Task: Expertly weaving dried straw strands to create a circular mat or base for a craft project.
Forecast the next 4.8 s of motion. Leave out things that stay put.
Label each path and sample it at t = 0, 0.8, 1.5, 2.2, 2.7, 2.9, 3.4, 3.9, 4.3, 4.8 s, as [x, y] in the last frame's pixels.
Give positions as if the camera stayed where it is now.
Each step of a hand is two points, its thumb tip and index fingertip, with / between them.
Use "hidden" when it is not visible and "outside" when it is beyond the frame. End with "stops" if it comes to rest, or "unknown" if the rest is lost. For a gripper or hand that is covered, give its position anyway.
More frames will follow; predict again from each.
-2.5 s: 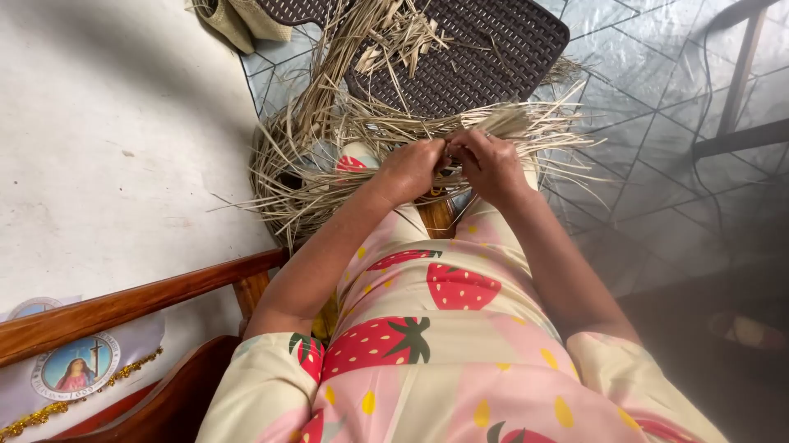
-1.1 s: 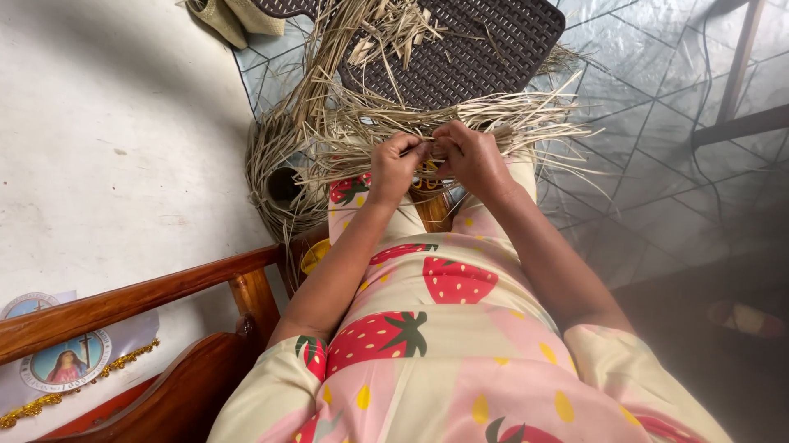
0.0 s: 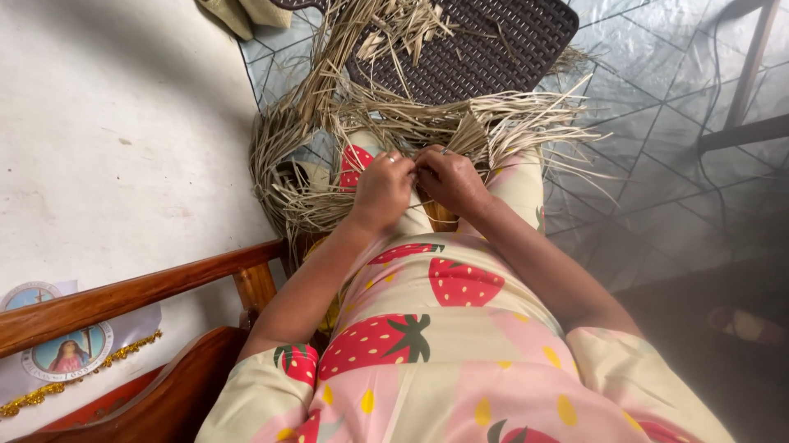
thick bundle of dried straw: [417, 166] [416, 165] [401, 153] [411, 169] [407, 180] [401, 190] [406, 182] [394, 188] [373, 195] [255, 174]
left hand: [413, 177]/[411, 171] [417, 186]/[413, 190] [393, 148]/[393, 141] [415, 173]/[411, 170] [411, 177]/[406, 167] [409, 174]/[403, 166] [409, 175]/[413, 174] [389, 170]/[385, 167] [369, 191]/[368, 185] [270, 176]/[261, 147]
right hand: [419, 172]/[415, 167] [417, 158]/[423, 154] [408, 177]/[412, 172] [412, 159]/[411, 161] [410, 175]/[417, 171] [409, 171]/[414, 178] [414, 165]/[419, 166] [420, 169]/[425, 172] [401, 179]/[388, 157] [350, 248]/[326, 210]

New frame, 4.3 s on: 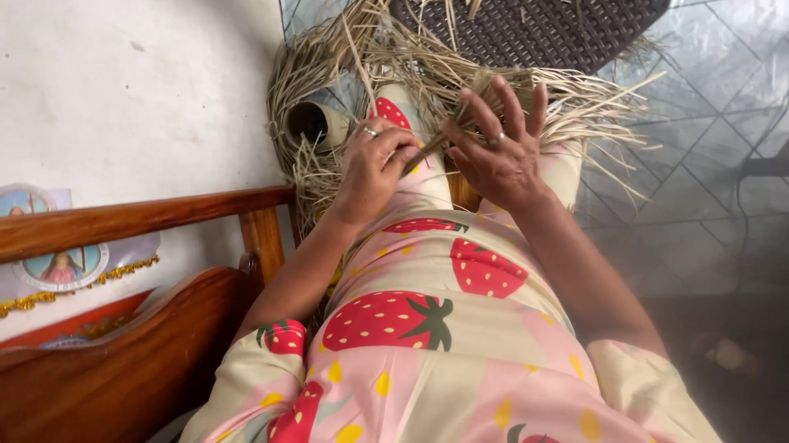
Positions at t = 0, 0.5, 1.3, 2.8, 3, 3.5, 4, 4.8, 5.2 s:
thick bundle of dried straw: [417, 158] [64, 188] [136, 212] [432, 114] [433, 115] [476, 109] [485, 147] [566, 137] [566, 137]
few loose straw strands: hidden hidden hidden hidden hidden [280, 210] [203, 101] [453, 80] [453, 97]
left hand: [414, 152]/[416, 146] [321, 115]/[315, 81] [300, 205]/[295, 183] [312, 222]/[292, 216] [303, 221]/[299, 218] [267, 180]/[268, 176] outside [499, 24]/[510, 22] [472, 89]/[518, 8]
right hand: [448, 145]/[440, 119] [383, 209]/[367, 164] [363, 193]/[341, 182] [510, 41]/[515, 49] [498, 51]/[506, 55] [599, 40]/[579, 37] [490, 118]/[479, 129] [441, 118]/[432, 114] [457, 110]/[450, 109]

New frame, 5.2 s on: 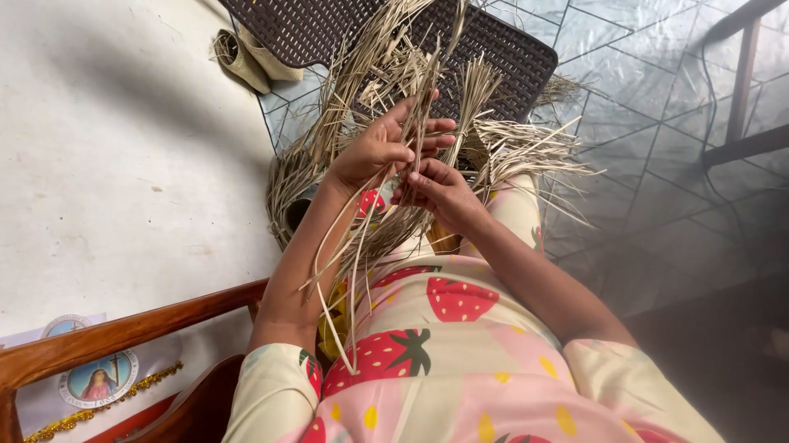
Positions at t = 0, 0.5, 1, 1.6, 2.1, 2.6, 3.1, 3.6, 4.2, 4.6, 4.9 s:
few loose straw strands: [404, 166] [386, 173] [382, 156] [392, 117] [414, 120] [418, 121] [419, 136] [427, 140] [395, 146] [399, 146] [391, 141]
left hand: [415, 158]/[433, 91] [400, 130]/[403, 101] [396, 92]/[398, 88] [389, 118]/[397, 125] [429, 134]/[435, 114] [416, 128]/[420, 113] [405, 118]/[424, 141] [429, 151]/[428, 157] [409, 118]/[413, 118] [402, 101]/[407, 105] [404, 97]/[409, 97]
right hand: [413, 175]/[407, 175] [422, 176]/[420, 171] [402, 197]/[403, 190] [410, 125]/[410, 119] [433, 117]/[432, 113] [452, 114]/[443, 113] [443, 130]/[438, 119] [439, 124]/[439, 124] [480, 100]/[467, 107] [451, 129]/[442, 136] [432, 141]/[419, 162]

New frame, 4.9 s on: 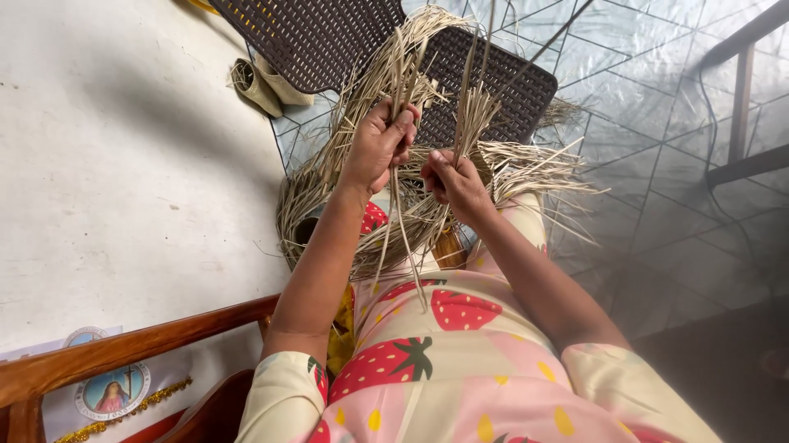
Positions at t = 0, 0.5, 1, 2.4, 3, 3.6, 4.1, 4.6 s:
few loose straw strands: [397, 154] [414, 141] [409, 137] [432, 149] [403, 169] [406, 161] [411, 169] [404, 159]
left hand: [409, 112]/[414, 113] [443, 115]/[437, 108] [416, 93]/[421, 95] [469, 134]/[467, 142] [420, 121]/[434, 127] [424, 144]/[433, 155] [431, 176]/[435, 181] [416, 123]/[422, 139]
right hand: [436, 153]/[424, 174] [423, 165]/[415, 186] [414, 175]/[410, 192] [412, 187]/[410, 185] [418, 189]/[421, 199] [477, 103]/[468, 100] [476, 81]/[466, 72] [429, 122]/[429, 114]

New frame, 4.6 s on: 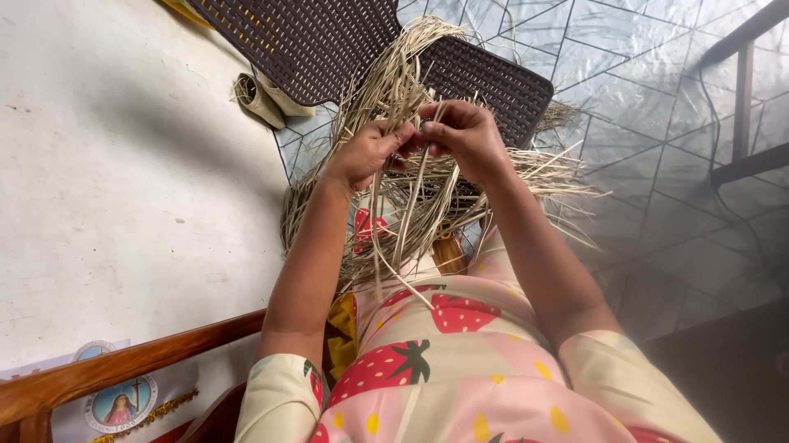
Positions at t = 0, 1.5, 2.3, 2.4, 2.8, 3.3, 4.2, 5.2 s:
thick bundle of dried straw: [438, 207] [438, 207] [438, 207] [438, 207] [424, 166] [402, 149] [381, 168] [360, 197]
few loose straw strands: [401, 160] [400, 172] [423, 178] [421, 175] [437, 171] hidden hidden hidden
left hand: [412, 125]/[418, 140] [401, 163]/[401, 161] [437, 182]/[443, 189] [432, 161]/[435, 174] [455, 169]/[449, 166] [458, 165]/[452, 163] [446, 187]/[442, 185] [437, 192]/[433, 195]
right hand: [424, 124]/[424, 116] [425, 153]/[420, 145] [439, 156]/[437, 154] [460, 147]/[458, 132] [477, 183]/[474, 176] [466, 156]/[461, 151] [453, 182]/[455, 185] [453, 180]/[447, 176]

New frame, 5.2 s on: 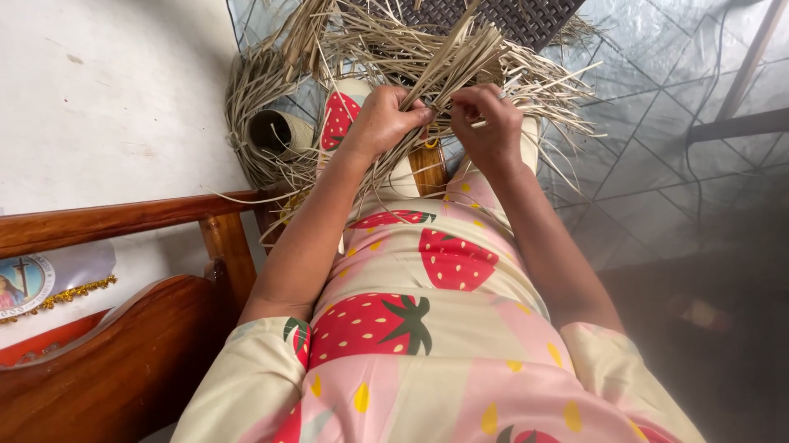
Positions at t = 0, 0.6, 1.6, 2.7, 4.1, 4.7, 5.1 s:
thick bundle of dried straw: [417, 121] [401, 125] [384, 136] [362, 151] [341, 142] [399, 146] [345, 110]
left hand: [432, 115]/[426, 117] [421, 127]/[419, 124] [426, 131]/[423, 125] [426, 131]/[411, 138] [411, 108]/[403, 126] [432, 159]/[417, 173] [394, 115]/[386, 135]
right hand: [456, 103]/[452, 96] [440, 123]/[438, 119] [453, 114]/[455, 113] [425, 120]/[432, 128] [438, 127]/[445, 112] [468, 97]/[462, 103] [472, 112]/[486, 112]

